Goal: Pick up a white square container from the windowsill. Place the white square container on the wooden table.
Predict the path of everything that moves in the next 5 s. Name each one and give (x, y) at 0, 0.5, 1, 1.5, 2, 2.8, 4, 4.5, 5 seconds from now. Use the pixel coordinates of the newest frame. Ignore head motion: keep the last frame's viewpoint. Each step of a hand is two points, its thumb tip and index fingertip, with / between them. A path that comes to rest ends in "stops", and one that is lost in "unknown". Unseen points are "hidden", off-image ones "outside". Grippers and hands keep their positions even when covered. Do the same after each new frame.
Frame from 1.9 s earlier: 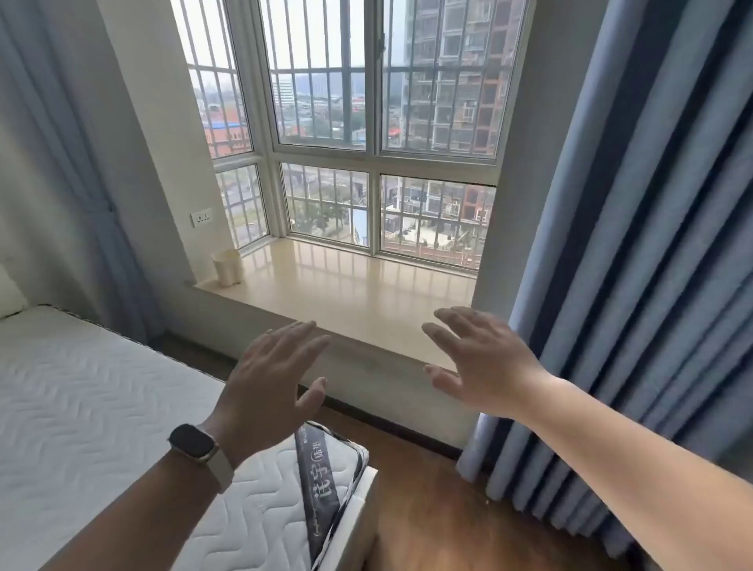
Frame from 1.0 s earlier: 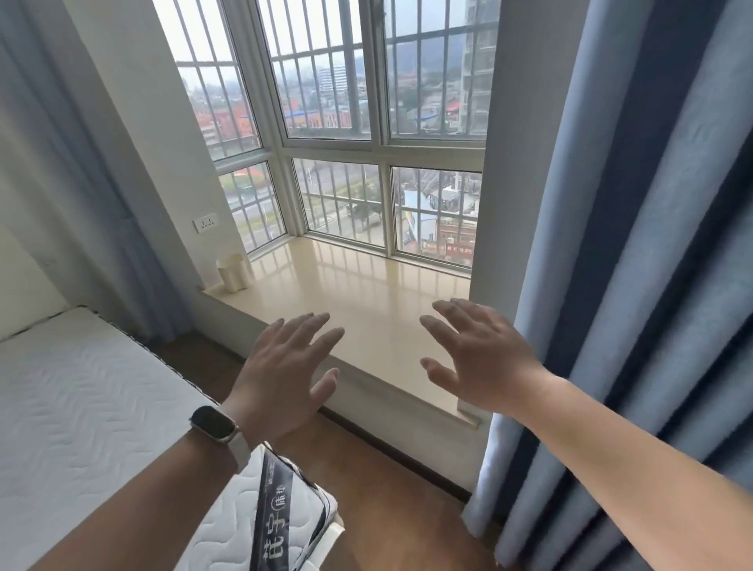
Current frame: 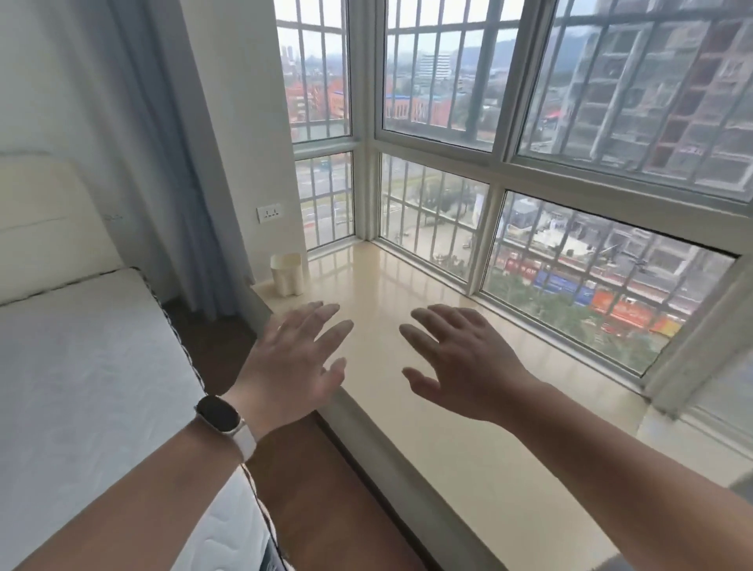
white square container: (287, 274) (287, 274) (287, 274) (287, 274) (287, 274) (287, 274) (291, 274) (295, 249) (313, 226)
left hand: (338, 364)/(342, 330) (295, 289)/(289, 270) (257, 280)/(247, 266) (220, 241)/(216, 231) (208, 241)/(208, 231) (248, 227)/(249, 226) (277, 262)/(280, 259) (280, 234)/(285, 229) (295, 210)/(305, 205)
right hand: (409, 373)/(412, 333) (348, 283)/(343, 265) (308, 264)/(302, 252) (271, 229)/(273, 221) (247, 226)/(252, 222) (273, 228)/(277, 228) (295, 258)/(297, 259) (295, 236)/(300, 236) (303, 216)/(319, 218)

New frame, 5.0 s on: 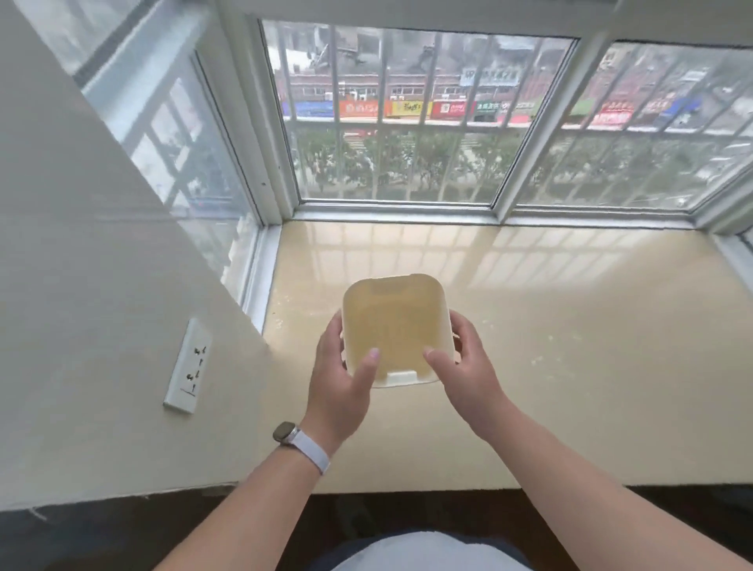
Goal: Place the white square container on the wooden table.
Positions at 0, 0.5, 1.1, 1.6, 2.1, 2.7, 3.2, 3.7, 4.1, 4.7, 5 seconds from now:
white square container: (398, 330) (652, 356) outside outside outside outside outside hidden hidden hidden hidden
left hand: (376, 347)/(362, 305) (660, 370)/(630, 314) outside outside outside outside outside unknown
right hand: (427, 350)/(436, 312) (721, 392)/(724, 355) outside outside outside outside unknown

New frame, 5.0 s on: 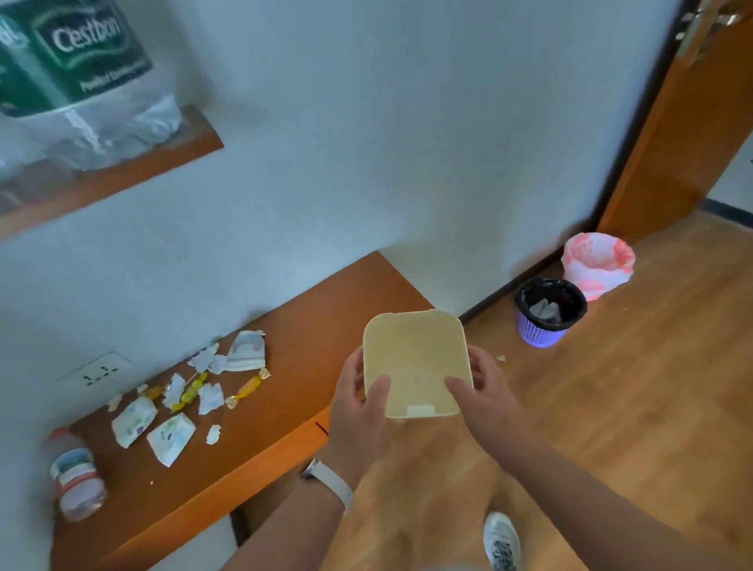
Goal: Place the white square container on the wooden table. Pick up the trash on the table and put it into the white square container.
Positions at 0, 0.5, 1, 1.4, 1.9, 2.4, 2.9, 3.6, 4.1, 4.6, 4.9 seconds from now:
white square container: (416, 364) (375, 299) (338, 269) (324, 265) stops
small white paper scrap: (213, 434) (213, 434) (213, 434) (213, 434) (213, 434) (213, 434) (213, 434) (213, 434) (234, 431) (245, 409) (261, 351)
orange candy wrapper: (247, 389) (247, 389) (247, 389) (247, 389) (247, 389) (247, 389) (247, 389) (247, 389) (255, 399) (270, 375) (279, 322)
left hand: (386, 378)/(374, 345) (352, 307)/(335, 290) (319, 275)/(308, 266) (311, 269)/(296, 262) (312, 270)/(297, 264) (299, 268)/(276, 272) (267, 343)/(241, 336) (224, 431)/(212, 415) (220, 435)/(225, 426) (235, 408)/(237, 408) (254, 350)/(253, 350)
right hand: (448, 377)/(453, 347) (401, 294)/(403, 272) (355, 260)/(362, 247) (339, 255)/(342, 245) (335, 258)/(339, 252) (324, 238)/(319, 232) (284, 294)/(270, 290) (247, 392)/(230, 386) (262, 395)/(252, 392) (271, 374)/(260, 367) (279, 317)/(269, 311)

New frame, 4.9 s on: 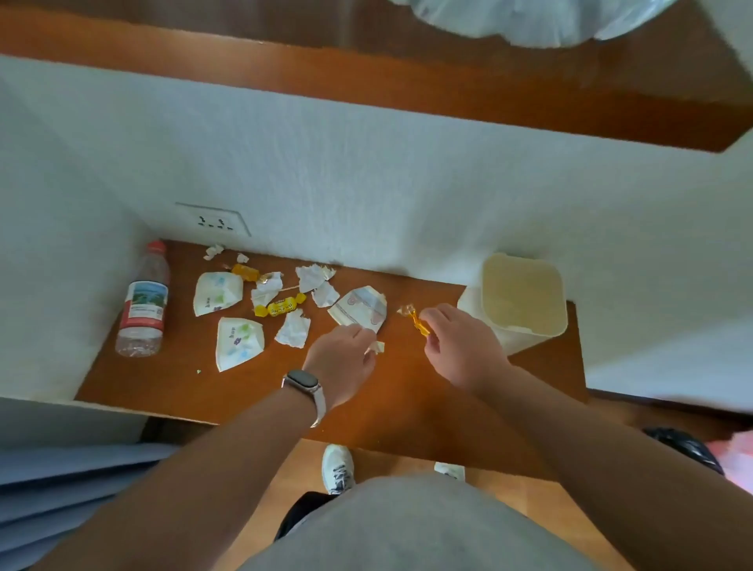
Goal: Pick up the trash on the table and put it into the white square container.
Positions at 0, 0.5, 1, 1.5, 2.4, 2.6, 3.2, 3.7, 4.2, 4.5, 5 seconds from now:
small white paper scrap: (378, 347) (499, 300) hidden hidden hidden hidden hidden hidden hidden hidden hidden
orange candy wrapper: (416, 320) (526, 296) (511, 306) (497, 316) (497, 316) (497, 316) (497, 316) (497, 316) hidden hidden hidden
flattened paper cup with brown print: (360, 308) (360, 308) (360, 308) (360, 308) (354, 320) (350, 333) (376, 327) (508, 278) (519, 297) (506, 302) (506, 302)
crumpled white tissue: (293, 328) (293, 328) (293, 328) (297, 332) (305, 337) (306, 343) (327, 328) (466, 276) (504, 284) hidden hidden
left hand: (374, 346)/(371, 341) (506, 299)/(496, 286) (495, 312)/(486, 296) (338, 338)/(332, 307) (300, 346)/(304, 337) (301, 350)/(304, 344) (322, 338)/(323, 335) (463, 284)/(462, 286) (504, 296)/(504, 296) (491, 309)/(494, 293) (372, 327)/(363, 297)
right hand: (429, 337)/(422, 319) (561, 314)/(554, 297) (536, 316)/(537, 317) (404, 325)/(402, 306) (368, 315)/(376, 301) (366, 324)/(371, 322) (393, 333)/(398, 331) (551, 295)/(564, 302) (564, 306)/(570, 313) (545, 297)/(551, 304) (443, 310)/(437, 291)

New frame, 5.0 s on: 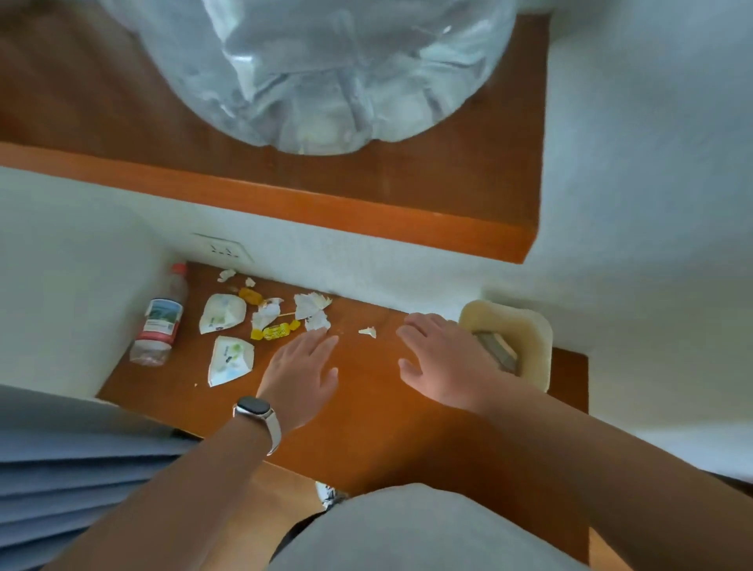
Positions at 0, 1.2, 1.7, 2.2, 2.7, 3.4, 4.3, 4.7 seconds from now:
flattened paper cup with green flowers: (231, 360) (238, 361) (264, 364) (371, 327) (490, 325) hidden hidden hidden
tiny white paper scrap: (368, 332) (354, 365) (358, 374) (422, 337) (531, 359) hidden hidden hidden
left hand: (336, 367)/(334, 335) (215, 366)/(216, 363) (237, 363)/(241, 363) (342, 325)/(345, 327) (464, 312)/(468, 314) (447, 344)/(444, 324) (128, 457)/(125, 413) (108, 447)/(108, 404)
right hand: (401, 358)/(403, 336) (351, 367)/(351, 361) (357, 377)/(355, 378) (423, 341)/(421, 337) (538, 365)/(540, 367) (501, 372)/(504, 364) (208, 435)/(218, 388) (182, 438)/(197, 392)

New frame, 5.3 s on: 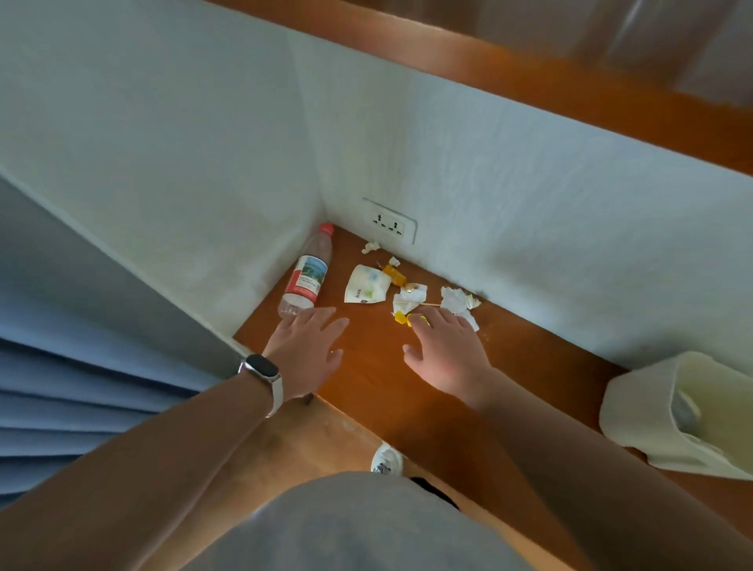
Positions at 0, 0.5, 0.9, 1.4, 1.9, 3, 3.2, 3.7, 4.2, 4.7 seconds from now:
flattened paper cup with blue-green print: (367, 285) (367, 285) (375, 281) (383, 285) (394, 292) (720, 374) outside (752, 405) (721, 404) (721, 404)
yellow candy wrapper: (406, 318) (406, 318) (406, 318) (410, 330) (426, 344) outside outside outside outside (747, 437)
left hand: (346, 346)/(346, 313) (368, 311)/(364, 287) (384, 294)/(357, 276) (377, 291)/(368, 281) (381, 294)/(378, 293) (688, 361)/(684, 367) (722, 378)/(721, 381) (724, 394)/(719, 379) (692, 373)/(692, 356) (521, 341)/(526, 314)
right hand: (406, 346)/(411, 319) (424, 334)/(426, 309) (423, 346)/(429, 321) (422, 336)/(423, 328) (434, 360)/(440, 345) outside outside outside (738, 399)/(729, 385) (598, 371)/(603, 356)

